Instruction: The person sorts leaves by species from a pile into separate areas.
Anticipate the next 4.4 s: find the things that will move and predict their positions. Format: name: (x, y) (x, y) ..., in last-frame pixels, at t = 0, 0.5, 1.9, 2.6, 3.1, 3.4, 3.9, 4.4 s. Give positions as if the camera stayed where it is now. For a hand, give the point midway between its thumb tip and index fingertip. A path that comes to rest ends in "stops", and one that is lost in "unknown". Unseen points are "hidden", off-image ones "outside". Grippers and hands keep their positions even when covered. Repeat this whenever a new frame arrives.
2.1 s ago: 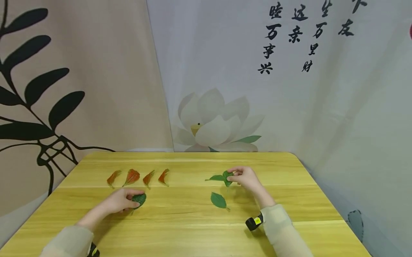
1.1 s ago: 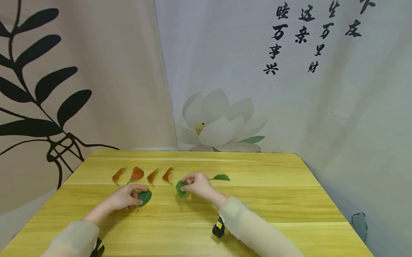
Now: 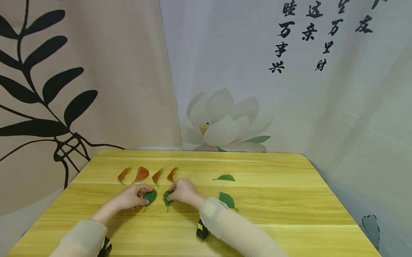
left hand: (149, 196) (149, 196) (181, 184) (227, 199) (231, 203) (230, 207) (231, 209) (229, 198)
right hand: (164, 196) (163, 196) (198, 171) (223, 172) (221, 175) stops

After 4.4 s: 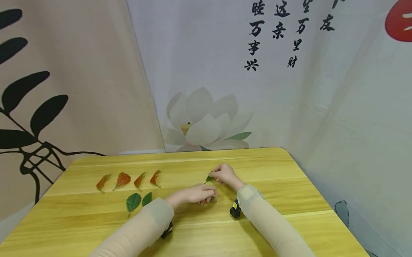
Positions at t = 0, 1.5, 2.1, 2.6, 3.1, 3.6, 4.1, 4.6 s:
flat oval green leaf: (212, 198) (212, 189) (203, 182) (202, 181) (199, 179) (197, 179) (185, 176) (174, 182)
left hand: (212, 196) (204, 192) (197, 182) (198, 178) (199, 179) (196, 178) (186, 176) (174, 180)

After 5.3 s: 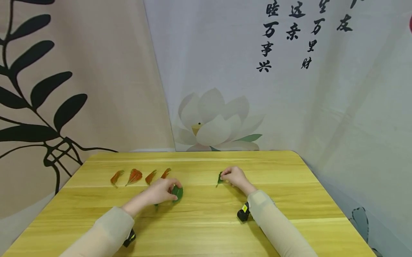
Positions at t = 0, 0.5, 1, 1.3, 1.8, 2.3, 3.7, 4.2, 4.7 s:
narrow folded green leaf: (220, 178) (220, 177) (219, 178) (219, 178) (220, 178) (208, 187) (186, 194) stops
right hand: (217, 176) (216, 177) (216, 177) (216, 177) (216, 177) (203, 186) (182, 195) stops

